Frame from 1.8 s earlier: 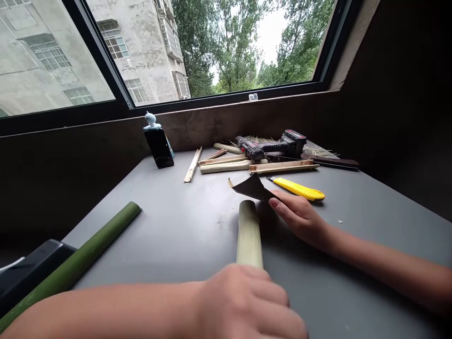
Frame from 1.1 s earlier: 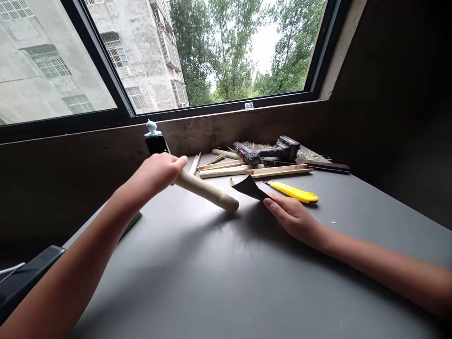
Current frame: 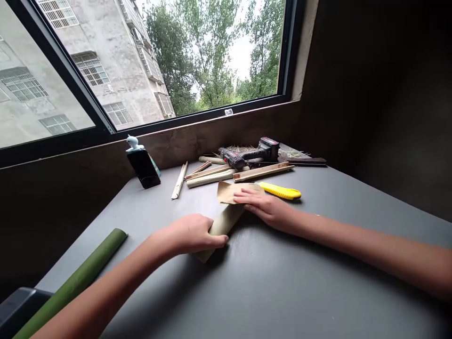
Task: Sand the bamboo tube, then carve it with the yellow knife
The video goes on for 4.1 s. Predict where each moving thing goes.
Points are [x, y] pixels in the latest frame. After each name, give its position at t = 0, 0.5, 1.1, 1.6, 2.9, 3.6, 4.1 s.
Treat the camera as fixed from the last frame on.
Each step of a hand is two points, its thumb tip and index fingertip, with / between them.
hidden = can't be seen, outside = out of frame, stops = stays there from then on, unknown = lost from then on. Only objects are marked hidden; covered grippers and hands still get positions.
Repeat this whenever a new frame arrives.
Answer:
sandpaper sheet: [238, 194] [234, 210] [239, 203] [238, 201] [236, 217] [236, 210] [242, 199]
right hand: [246, 214]/[231, 207] [246, 221]/[229, 214] [247, 218]/[231, 208] [247, 219]/[230, 210] [246, 233]/[227, 227] [246, 221]/[230, 213] [247, 217]/[231, 209]

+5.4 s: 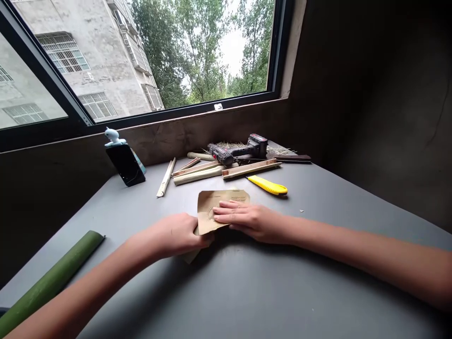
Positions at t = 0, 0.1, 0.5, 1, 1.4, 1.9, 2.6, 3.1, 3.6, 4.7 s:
pale bamboo tube: [205, 233] [208, 222] [207, 214] [209, 219] [210, 213] [210, 213] [206, 220] [201, 200] [185, 188] [222, 201]
sandpaper sheet: [222, 210] [228, 191] [235, 178] [226, 196] [231, 185] [232, 185] [225, 200] [246, 171] [237, 194] [240, 172]
left hand: [212, 237]/[193, 243] [213, 236]/[192, 242] [206, 222]/[189, 227] [213, 226]/[202, 223] [214, 224]/[202, 223] [212, 226]/[203, 221] [212, 227]/[206, 218] [207, 206]/[197, 211] [203, 208]/[203, 197] [217, 220]/[213, 214]
right hand: [233, 217]/[217, 211] [234, 212]/[217, 205] [242, 185]/[232, 184] [235, 206]/[220, 200] [234, 204]/[220, 197] [233, 206]/[218, 198] [233, 210]/[218, 206] [257, 165]/[252, 175] [240, 183]/[236, 177] [251, 189]/[228, 183]

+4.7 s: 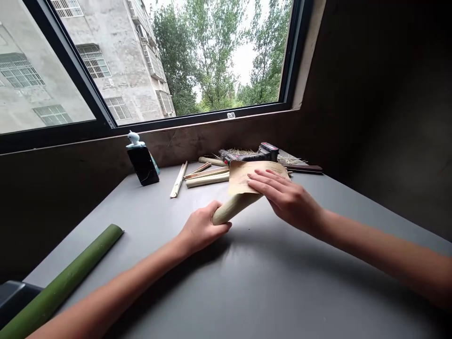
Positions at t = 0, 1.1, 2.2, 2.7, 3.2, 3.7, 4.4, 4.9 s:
pale bamboo tube: [235, 205] [222, 211] [223, 210] [226, 203] [222, 207] [225, 206] [221, 209] [224, 206]
sandpaper sheet: [256, 179] [242, 198] [245, 196] [252, 181] [241, 197] [250, 188] [241, 199] [246, 191]
left hand: [230, 224]/[226, 217] [226, 219]/[224, 219] [225, 220]/[222, 221] [224, 215]/[222, 218] [226, 219]/[222, 220] stops
right hand: [266, 195]/[244, 188] [261, 204]/[238, 199] [260, 201]/[241, 197] [263, 197]/[244, 189] [258, 203]/[239, 202] [261, 201]/[241, 194] [256, 207]/[235, 203] [258, 203]/[238, 201]

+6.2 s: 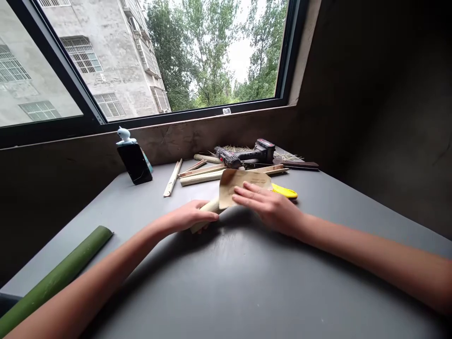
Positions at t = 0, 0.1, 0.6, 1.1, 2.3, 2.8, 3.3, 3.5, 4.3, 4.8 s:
pale bamboo tube: [219, 204] [218, 203] [220, 201] [222, 201] [221, 211] [215, 215] [219, 211] stops
sandpaper sheet: [244, 188] [241, 190] [250, 179] [248, 164] [246, 186] [235, 197] [244, 189] [244, 185] [241, 193] [246, 184]
right hand: [259, 197]/[236, 195] [259, 198]/[235, 197] [262, 195]/[238, 189] [264, 180]/[250, 166] [258, 201]/[235, 194] [255, 204]/[232, 201] [257, 199]/[235, 195] [258, 198]/[236, 193] [256, 201]/[235, 199] [257, 199]/[236, 195]

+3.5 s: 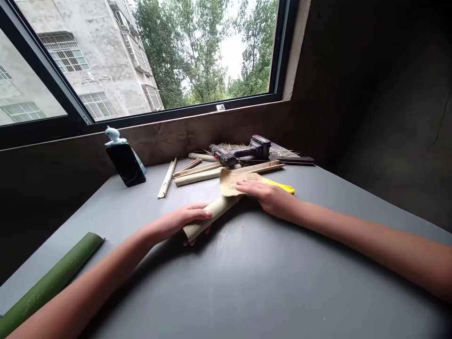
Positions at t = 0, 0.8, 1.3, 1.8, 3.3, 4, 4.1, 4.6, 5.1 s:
pale bamboo tube: [215, 210] [214, 212] [216, 209] [210, 213] [210, 213] [213, 206] [212, 206] [214, 198] [209, 193]
sandpaper sheet: [242, 184] [239, 193] [249, 183] [243, 193] [234, 202] [248, 160] [254, 148] [292, 159] [312, 175]
left hand: [216, 214]/[215, 223] [215, 215]/[215, 222] [215, 212]/[213, 224] [209, 208]/[212, 223] [209, 203]/[207, 229] [206, 201]/[216, 216] [205, 202]/[214, 219] [194, 193]/[208, 198] [191, 199]/[203, 200]
right hand: [256, 197]/[234, 193] [254, 200]/[233, 198] [256, 198]/[234, 194] [254, 199]/[232, 196] [252, 209]/[228, 203] [260, 168]/[250, 163] [267, 156]/[259, 153] [289, 157]/[288, 156] [291, 175]/[290, 170]

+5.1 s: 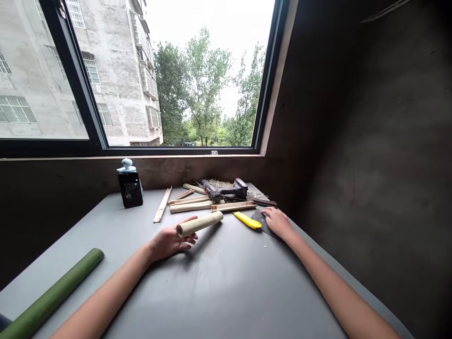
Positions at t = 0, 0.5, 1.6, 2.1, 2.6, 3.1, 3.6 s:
pale bamboo tube: [201, 223] [199, 212] [181, 238] [186, 236] [183, 244] [181, 248] [208, 286]
sandpaper sheet: [263, 220] [274, 289] stops
yellow utility knife: [247, 220] [242, 221] [244, 217] [237, 220] [241, 217] [228, 221] [223, 195]
left hand: [187, 226]/[195, 228] [189, 212]/[191, 206] [176, 202]/[193, 205] [194, 217]/[193, 195] [198, 216]/[197, 216] [204, 222]/[198, 219] [234, 301]/[233, 279]
right hand: [260, 215]/[261, 210] [244, 222]/[244, 217] [247, 216]/[241, 215] [240, 221]/[235, 220] [241, 218]/[238, 214] [225, 225]/[226, 219] [217, 200]/[220, 196]

